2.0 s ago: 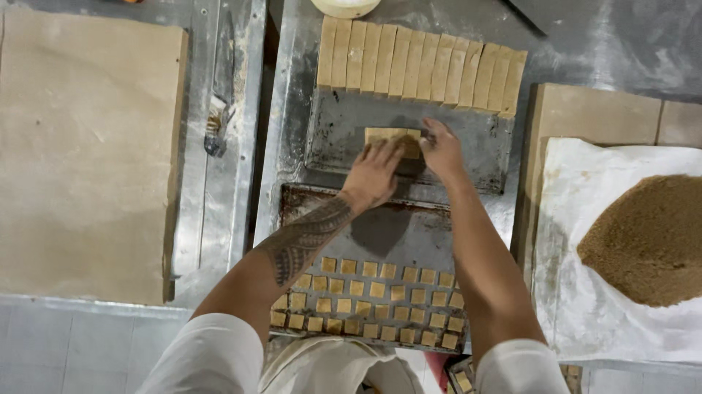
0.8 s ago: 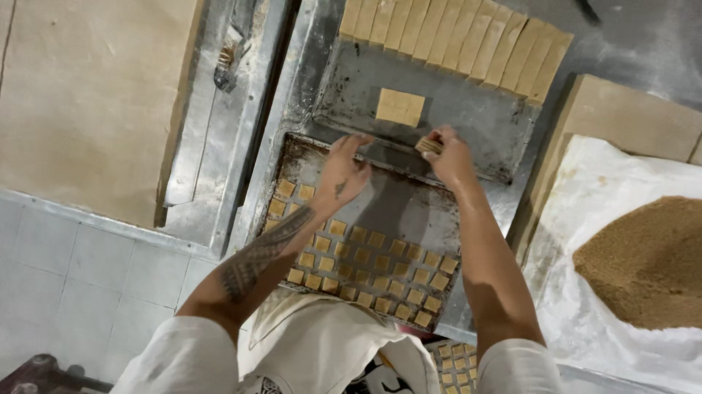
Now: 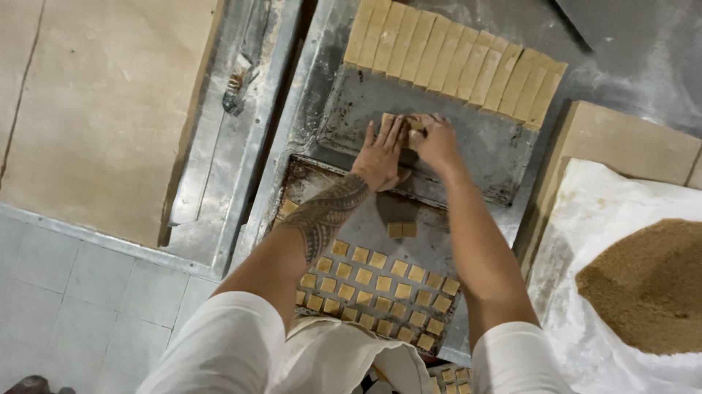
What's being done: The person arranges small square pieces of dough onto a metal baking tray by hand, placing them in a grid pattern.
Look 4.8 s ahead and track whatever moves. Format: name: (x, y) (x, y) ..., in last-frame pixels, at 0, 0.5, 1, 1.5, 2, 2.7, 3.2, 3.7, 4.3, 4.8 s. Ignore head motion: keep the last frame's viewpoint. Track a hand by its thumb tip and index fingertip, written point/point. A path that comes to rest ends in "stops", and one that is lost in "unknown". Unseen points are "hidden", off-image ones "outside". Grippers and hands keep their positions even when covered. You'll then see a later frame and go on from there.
stack of tan dough squares: (401, 230) (401, 230) (401, 230) (401, 230) (401, 230) (401, 230) (401, 230) (401, 230) (388, 219) (391, 193)
stack of tan dough squares: (416, 125) (414, 148) (454, 160) stops
stack of tan dough squares: (408, 122) (408, 122) (408, 122) (411, 137) (401, 162) (353, 209) (342, 216) (346, 194) stops
left hand: (405, 167)/(404, 124) (383, 152)/(400, 114) (380, 157)/(392, 121) (379, 148)/(395, 113) (308, 194)/(310, 154) (347, 209)/(352, 190) (346, 202)/(352, 192) (330, 221)/(341, 209) (365, 236)/(374, 207) (370, 198)/(384, 176)
right hand: (414, 133)/(419, 112) (415, 164)/(417, 135) (409, 135)/(423, 100) (416, 144)/(428, 120) (403, 170)/(408, 151) (371, 205)/(378, 188) (369, 204)/(373, 203) (357, 232)/(363, 211) (396, 232)/(397, 203) (398, 207)/(401, 181)

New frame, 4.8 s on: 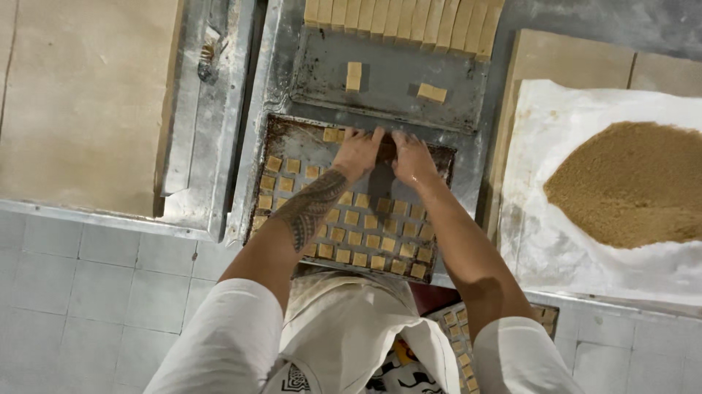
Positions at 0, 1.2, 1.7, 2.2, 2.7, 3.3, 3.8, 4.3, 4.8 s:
stack of tan dough squares: (386, 148) (391, 151) (390, 152) (389, 156) (389, 156) (400, 161) stops
left hand: (367, 156)/(377, 133) (361, 177)/(368, 158) (371, 162)/(377, 152) (392, 189)/(390, 179) (383, 193)/(386, 169) (383, 160)/(380, 158) (410, 192)/(414, 187) (393, 201)/(394, 177) (373, 198)/(381, 181)
right hand: (395, 161)/(394, 135) (387, 176)/(389, 159) (401, 156)/(401, 147) (410, 194)/(412, 187) (405, 192)/(411, 172) (414, 161)/(415, 160) (441, 198)/(445, 187) (414, 206)/(419, 183) (397, 197)/(403, 178)

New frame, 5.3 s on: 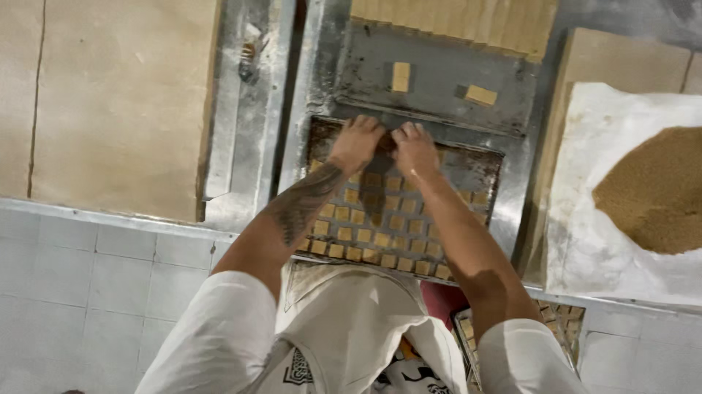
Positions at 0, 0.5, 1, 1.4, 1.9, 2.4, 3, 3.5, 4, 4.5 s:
stack of tan dough squares: (385, 141) (403, 137) (403, 143) (403, 147) (403, 147) (388, 145) (401, 154) (394, 145) (387, 136) (380, 135)
left hand: (371, 141)/(379, 129) (388, 140)/(387, 131) (337, 146)/(333, 141) (335, 160)/(340, 146) (384, 164)/(387, 147) (344, 155)/(339, 154) (323, 143)/(332, 128) (334, 142)/(337, 119) (371, 140)/(380, 128) (362, 133)/(363, 134)
right hand: (394, 152)/(395, 135) (415, 139)/(417, 133) (377, 143)/(381, 138) (360, 165)/(366, 145) (427, 148)/(429, 141) (387, 156)/(391, 142) (350, 143)/(355, 140) (368, 142)/(375, 125) (395, 148)/(398, 134) (395, 130)/(395, 126)

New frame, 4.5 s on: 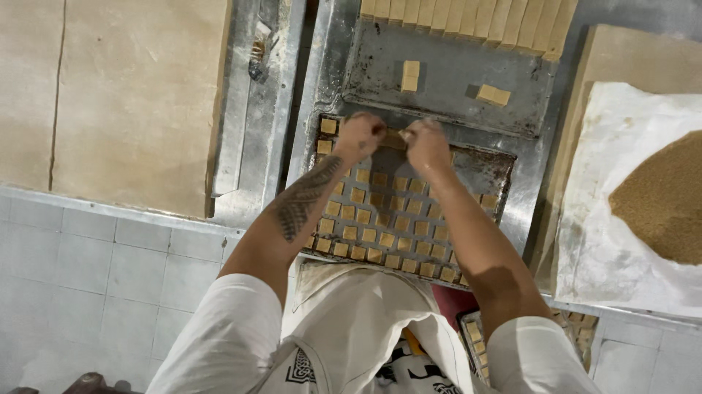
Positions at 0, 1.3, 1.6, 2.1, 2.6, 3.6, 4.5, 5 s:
left hand: (376, 136)/(377, 136) (383, 143)/(391, 132) (380, 144)/(387, 136) (382, 137)/(386, 132) (402, 152)/(393, 152) (389, 170)/(400, 151) (379, 122)/(377, 120) (374, 139)/(385, 126)
right hand: (409, 134)/(410, 129) (408, 153)/(409, 136) (404, 148)/(405, 137) (415, 134)/(415, 130) (435, 174)/(438, 169) (421, 175)/(428, 154) (420, 138)/(427, 132) (397, 151)/(402, 131)

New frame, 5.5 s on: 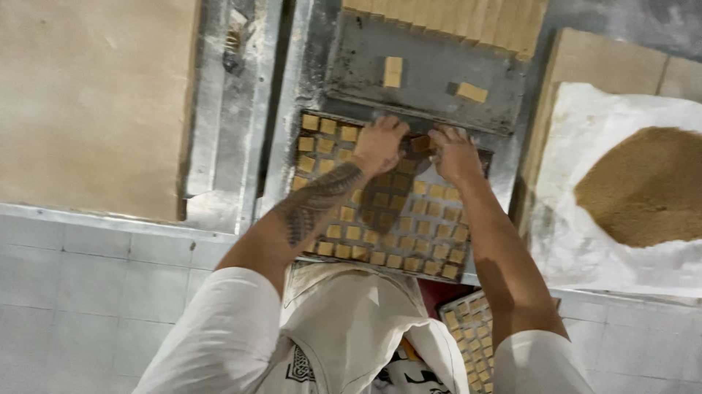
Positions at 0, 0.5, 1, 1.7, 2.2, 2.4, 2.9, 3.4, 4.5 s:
stack of tan dough squares: (422, 143) (428, 149) (420, 152) (421, 153) (422, 153) (422, 153) (422, 154) (427, 146) (437, 153)
left hand: (394, 148)/(401, 130) (403, 149)/(411, 138) (401, 154)/(406, 146) (408, 135)/(402, 135) (374, 144)/(378, 129) (372, 140)/(376, 129) (406, 155)/(415, 143) (411, 141)/(408, 140) (412, 162)/(416, 145)
right hand: (433, 156)/(433, 131) (426, 161)/(427, 140) (424, 162)/(421, 148) (441, 146)/(445, 140) (398, 151)/(406, 131) (397, 153)/(402, 133) (432, 164)/(434, 152) (446, 144)/(447, 141) (448, 163)/(456, 149)

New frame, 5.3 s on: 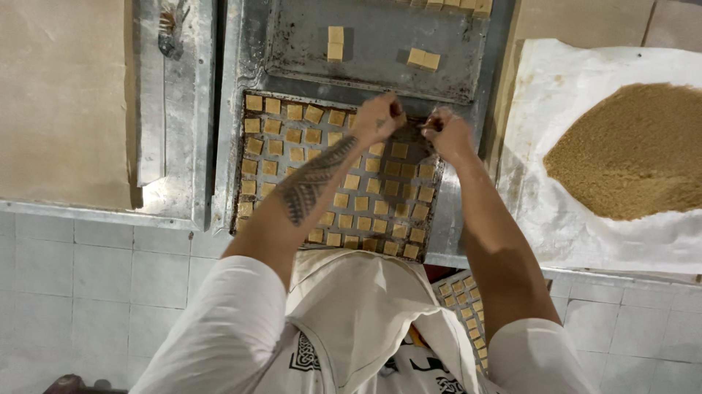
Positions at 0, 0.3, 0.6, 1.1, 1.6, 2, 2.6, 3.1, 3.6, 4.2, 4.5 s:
stack of tan dough squares: (423, 59) (423, 59) (423, 59) (423, 59) (423, 59) (423, 59) (444, 50) (437, 52) stops
left hand: (399, 117)/(394, 112) (380, 118)/(383, 112) (378, 123)/(386, 112) (383, 163)/(391, 141) (383, 134)/(394, 118) (379, 98)/(366, 74) (424, 64)/(437, 44) (425, 65)/(423, 70) (418, 153)/(420, 149) (405, 86)/(422, 60) (412, 58)/(424, 50)
right hand: (424, 132)/(434, 119) (411, 133)/(414, 118) (410, 138)/(412, 117) (410, 166)/(417, 145) (415, 141)/(419, 119) (423, 106)/(430, 88) (460, 70)/(462, 57) (468, 96)/(460, 94) (445, 152)/(449, 142) (440, 91)/(447, 84) (441, 71)/(443, 55)

